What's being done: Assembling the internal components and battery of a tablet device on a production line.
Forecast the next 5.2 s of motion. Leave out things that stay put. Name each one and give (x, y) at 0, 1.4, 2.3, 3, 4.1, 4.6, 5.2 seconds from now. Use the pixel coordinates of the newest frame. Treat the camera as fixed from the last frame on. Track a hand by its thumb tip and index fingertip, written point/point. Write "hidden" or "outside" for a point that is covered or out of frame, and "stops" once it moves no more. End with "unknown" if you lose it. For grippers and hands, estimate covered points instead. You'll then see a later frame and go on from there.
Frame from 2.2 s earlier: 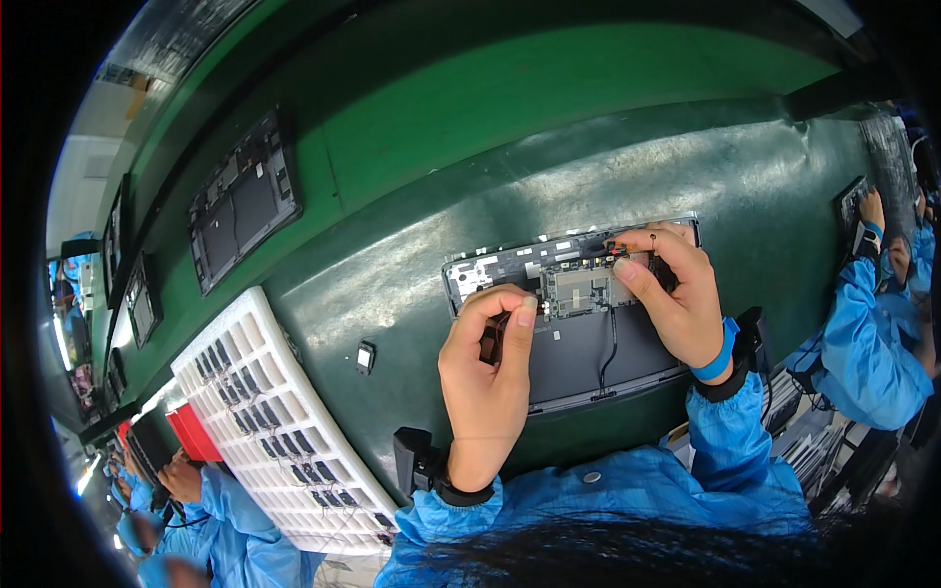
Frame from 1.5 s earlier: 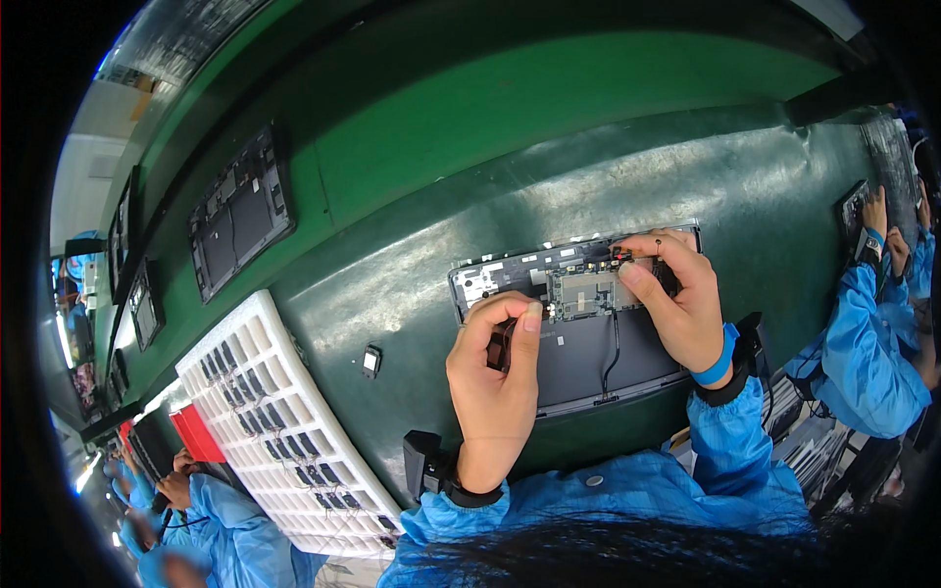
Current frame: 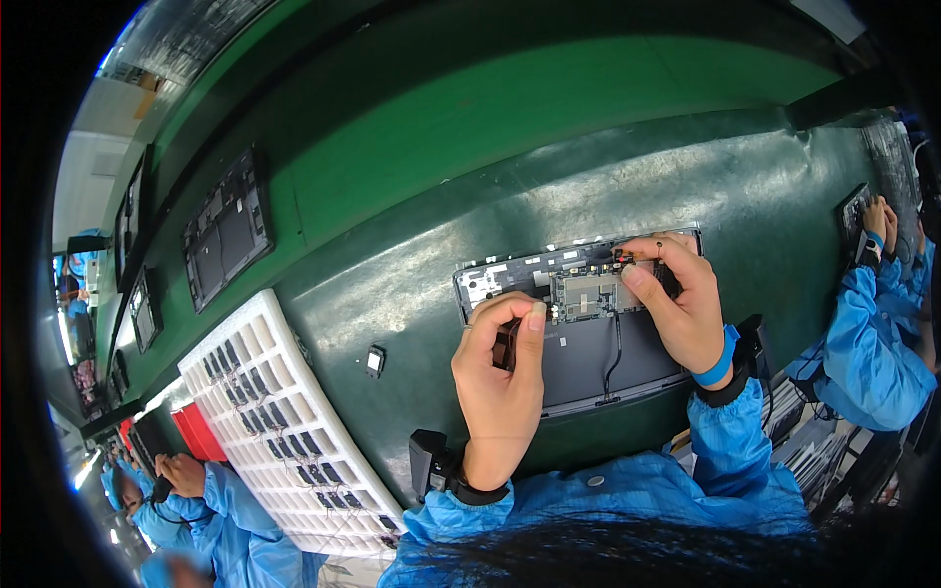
left hand: (534, 312)/(530, 303) (540, 314)/(535, 308) (546, 320)/(546, 312) (546, 321)/(547, 318) (545, 313)/(536, 297) (532, 305)/(527, 286) (532, 304)/(532, 269)
right hand: (622, 276)/(622, 251) (620, 277)/(619, 254) (624, 286)/(622, 274) (624, 284)/(624, 274) (632, 379)/(647, 323) (654, 289)/(656, 243) (642, 290)/(636, 247)

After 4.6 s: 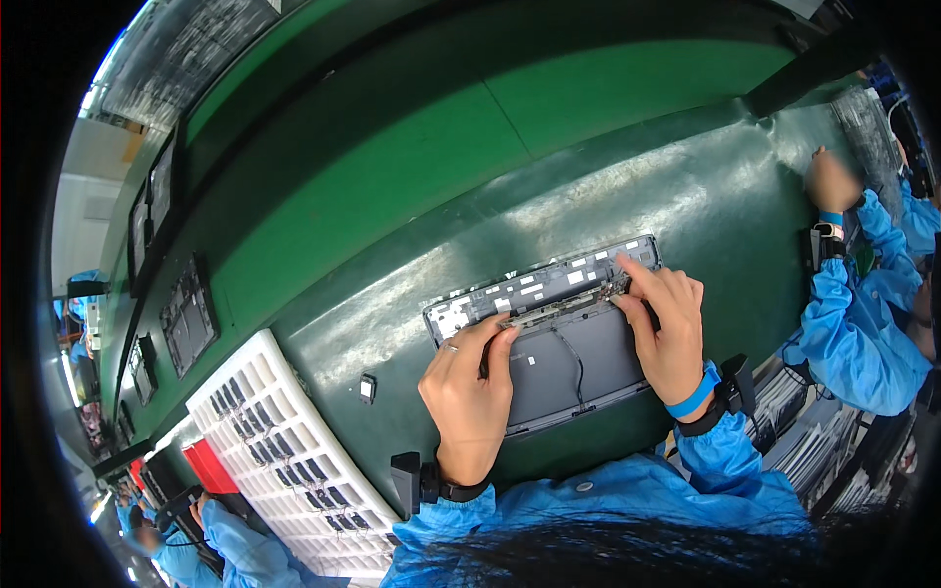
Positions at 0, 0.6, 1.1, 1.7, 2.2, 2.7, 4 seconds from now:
tablet circuit board: (563, 307) (561, 299) (559, 302) (553, 309) (548, 315) (552, 325) (556, 321)
left hand: (504, 328)/(497, 311) (504, 327)/(499, 295) (508, 332)/(501, 297) (574, 365)/(562, 309) (595, 378)/(580, 323) stops
right hand: (623, 300)/(618, 256) (610, 302)/(599, 262) (611, 309)/(602, 269) (608, 327)/(594, 290) (584, 285)/(580, 266) (623, 335)/(639, 315) (622, 335)/(636, 318)

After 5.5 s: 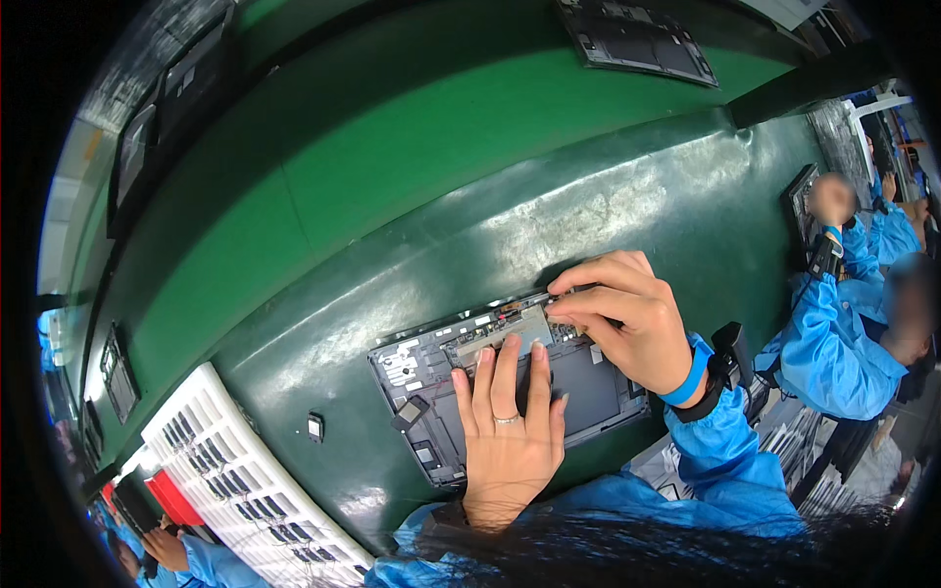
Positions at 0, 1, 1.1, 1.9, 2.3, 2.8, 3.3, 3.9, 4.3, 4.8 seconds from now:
left hand: (555, 403)/(540, 351) (560, 403)/(543, 358) (562, 403)/(543, 358) (573, 405)/(533, 353) (568, 422)/(531, 374) (561, 402)/(532, 362) (553, 417)/(529, 357) (551, 413)/(529, 354) (550, 417)/(525, 357) (553, 422)/(525, 356)
right hand: (564, 322)/(558, 311) (568, 330)/(558, 288) (568, 322)/(561, 274) (592, 364)/(611, 341) (577, 353)/(603, 293) (559, 347)/(562, 299) (562, 292)/(571, 278) (557, 334)/(556, 284) (605, 350)/(626, 277) (627, 347)/(636, 296)

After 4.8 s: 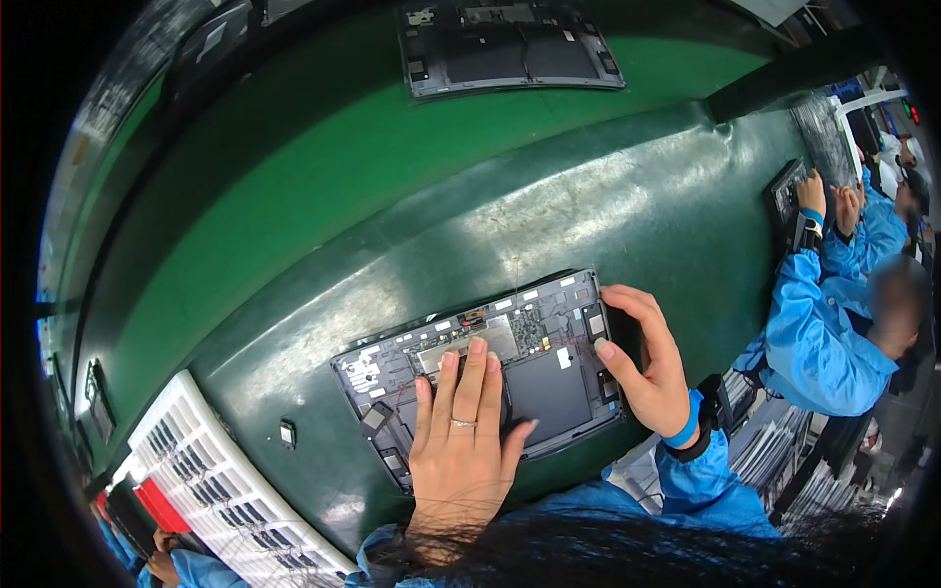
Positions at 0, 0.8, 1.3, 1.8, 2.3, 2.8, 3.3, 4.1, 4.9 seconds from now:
open gray tablet chassis: (478, 378) (479, 390) (341, 265) (95, 313) stops
open gray tablet chassis: (510, 49) (467, 50) (560, 48) (484, 322) (466, 314) (431, 382) (440, 378) stops
tablet circuit board: (479, 341) (471, 354) (311, 219) (74, 294) stops
tablet circuit board: (507, 15) (468, 20) (574, 12) (487, 269) (464, 270) (411, 350) (421, 343) stops
small black wired speaker: (375, 419) (377, 413) (290, 298) hidden hidden hidden hidden hidden hidden
small black wired speaker: (287, 434) (287, 434) (287, 434) (287, 434) (303, 458) (326, 488) (359, 524) (357, 529) (350, 492)
left hand: (524, 429)/(490, 362) (520, 441)/(527, 387) (419, 299)/(405, 241) (195, 291)/(164, 263) (316, 406)/(310, 403) (358, 482)/(293, 435) (436, 513)/(374, 500) (390, 489)/(392, 479) (387, 448)/(379, 450)
right hand: (598, 350)/(606, 297) (526, 78)/(584, 77) (673, 109)/(656, 96) (616, 334)/(606, 299) (585, 317)/(588, 288) (541, 405)/(520, 368) (411, 514)/(396, 502) (418, 479)/(404, 468) (421, 422)/(415, 404)

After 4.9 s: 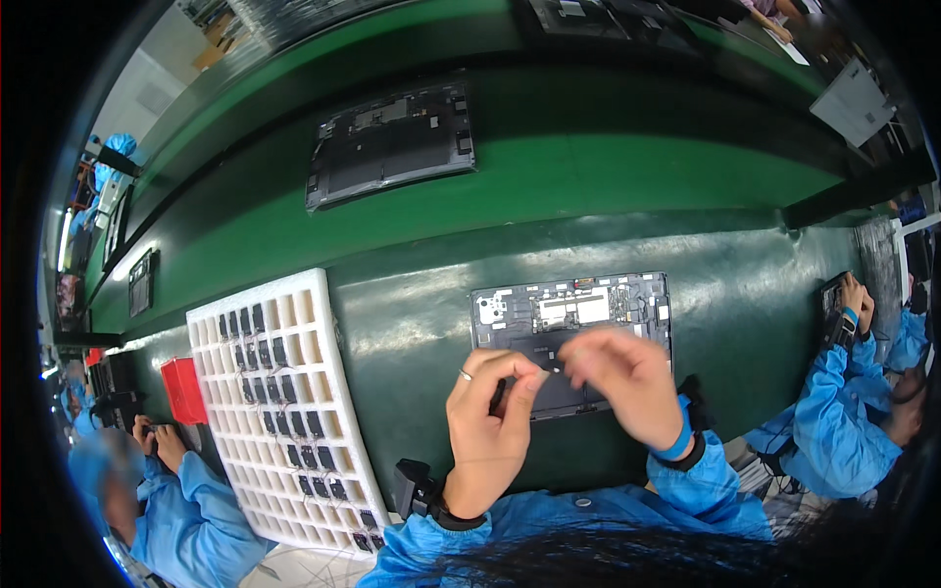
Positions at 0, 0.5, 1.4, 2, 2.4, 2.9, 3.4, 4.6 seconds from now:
tablet circuit board: (584, 306) (584, 306) (607, 308) stops
small black wired speaker: (500, 394) (481, 337) (503, 345) (518, 348) (519, 351) (518, 350) (516, 349) hidden
left hand: (537, 372)/(531, 371) (511, 315)/(506, 316) (531, 323)/(529, 321) (541, 326)/(540, 325) (542, 328)/(538, 327) (542, 326)/(537, 324) (543, 326)/(536, 325) (547, 334)/(539, 331)
right hand: (577, 355)/(567, 348) (644, 269)/(646, 263) (629, 293)/(616, 277) stops

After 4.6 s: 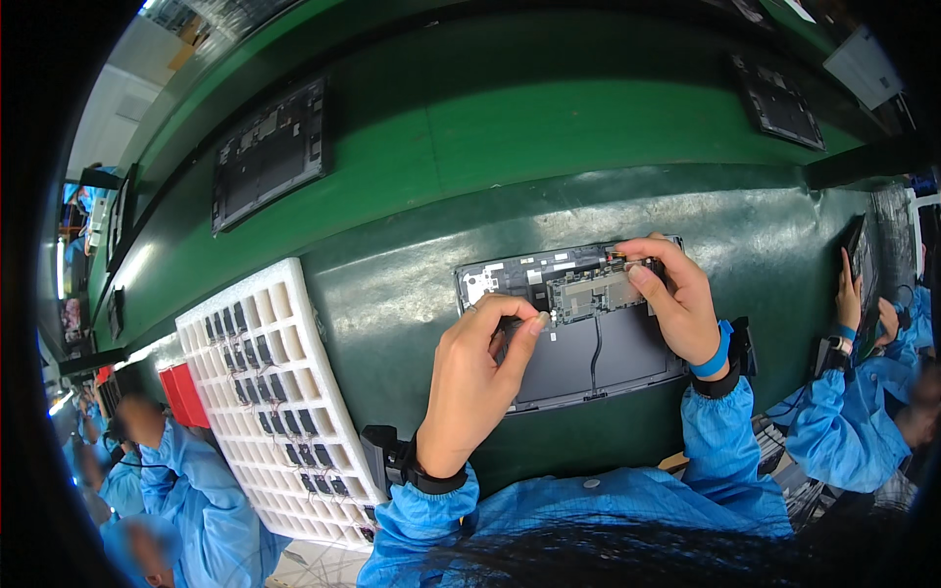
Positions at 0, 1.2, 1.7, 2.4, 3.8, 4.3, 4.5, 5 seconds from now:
tablet circuit board: (598, 293) (588, 299) (598, 290) (579, 291) (576, 298) (580, 294) (572, 293) (574, 303)
left hand: (536, 321)/(528, 317) (526, 317)/(530, 309) (550, 312)/(543, 304) (531, 306)/(525, 276) (528, 316)/(529, 281) (551, 355)/(575, 301) (570, 364)/(598, 308) (605, 372)/(592, 321)
right hand: (631, 273)/(618, 250) (619, 280)/(615, 266) (627, 302)/(685, 230) (626, 306)/(635, 252) (618, 308)/(620, 264) (613, 313)/(611, 265) (618, 315)/(613, 279) (625, 269)/(627, 243)

